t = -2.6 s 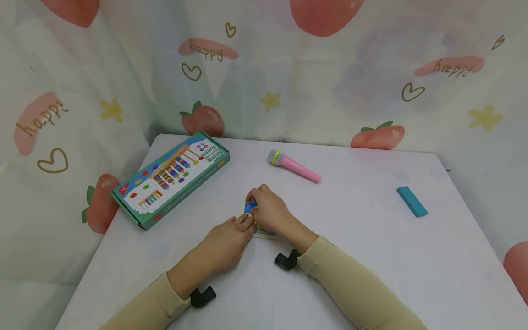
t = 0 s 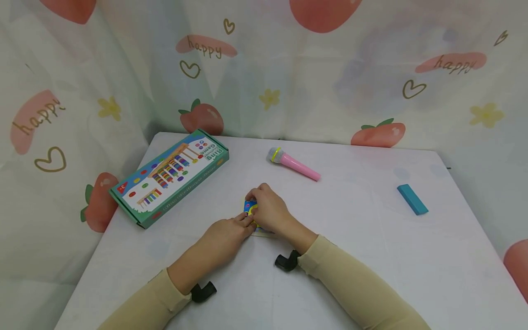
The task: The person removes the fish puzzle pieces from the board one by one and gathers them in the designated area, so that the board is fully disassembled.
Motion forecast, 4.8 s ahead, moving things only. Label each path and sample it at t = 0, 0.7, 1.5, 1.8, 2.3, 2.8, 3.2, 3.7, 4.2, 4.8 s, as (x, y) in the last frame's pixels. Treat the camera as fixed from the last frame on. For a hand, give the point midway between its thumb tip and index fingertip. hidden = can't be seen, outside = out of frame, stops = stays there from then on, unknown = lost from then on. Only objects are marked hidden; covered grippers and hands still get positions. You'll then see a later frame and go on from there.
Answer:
blue corner puzzle piece with yellow patch: (249, 205) (248, 205) (249, 205) (249, 204) (249, 205) (250, 203) (271, 199) (293, 199) stops
right hand: (260, 206) (259, 205) (260, 205) (260, 204) (260, 200) (262, 197) (281, 192) (303, 194) stops

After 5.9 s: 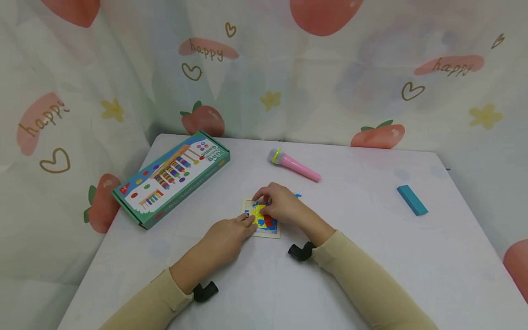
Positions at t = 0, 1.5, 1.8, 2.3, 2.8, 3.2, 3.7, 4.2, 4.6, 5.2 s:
yellow, red and blue edge puzzle piece: (261, 206) (262, 205) (262, 205) (267, 203) (303, 198) (316, 199) (318, 201) stops
right hand: (266, 206) (268, 204) (268, 203) (277, 198) (311, 192) (325, 194) (327, 197) (311, 195) (279, 207) (276, 213)

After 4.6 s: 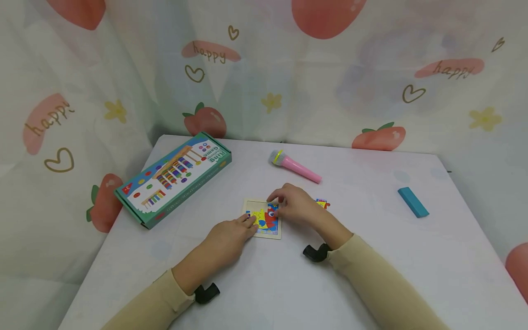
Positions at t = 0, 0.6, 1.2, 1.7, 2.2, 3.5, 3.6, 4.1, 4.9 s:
blue and red corner puzzle piece: (273, 208) (273, 209) (274, 206) (272, 206) (280, 202) (346, 205) stops
right hand: (280, 207) (277, 213) (280, 207) (278, 207) (288, 200) (352, 201) (353, 201) (352, 203) (307, 199)

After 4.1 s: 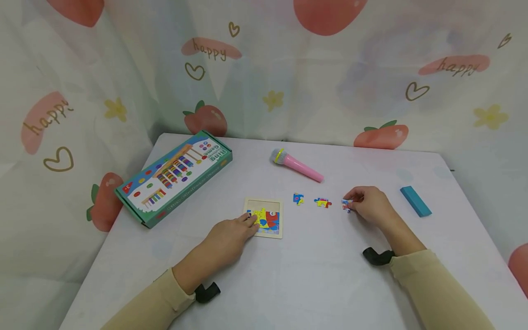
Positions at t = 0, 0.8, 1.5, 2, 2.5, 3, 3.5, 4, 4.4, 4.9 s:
fish tail puzzle piece: (250, 214) (250, 214) (250, 214) (252, 216) (252, 215) (251, 214) (254, 212) (289, 213) (297, 214) (296, 213)
right hand: (354, 202) (309, 198) (265, 209) (263, 213) (263, 212) (261, 211) (264, 209) (299, 209) (307, 210) (305, 211)

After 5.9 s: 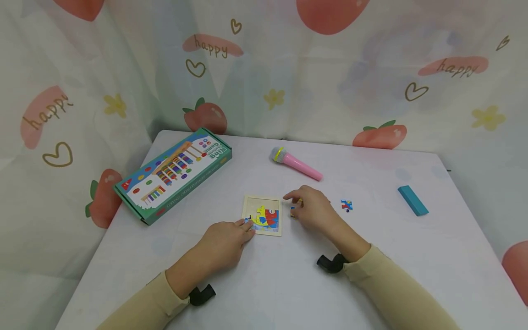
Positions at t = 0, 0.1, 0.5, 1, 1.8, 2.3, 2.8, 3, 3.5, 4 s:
yellow fish body puzzle piece with blue fin: (262, 215) (262, 215) (262, 215) (262, 214) (262, 214) (262, 213) (261, 214) (262, 214) (286, 215) (317, 214)
right hand: (297, 206) (289, 207) (269, 209) (270, 213) (269, 214) (268, 211) (269, 209) (270, 210) (293, 210) (324, 210)

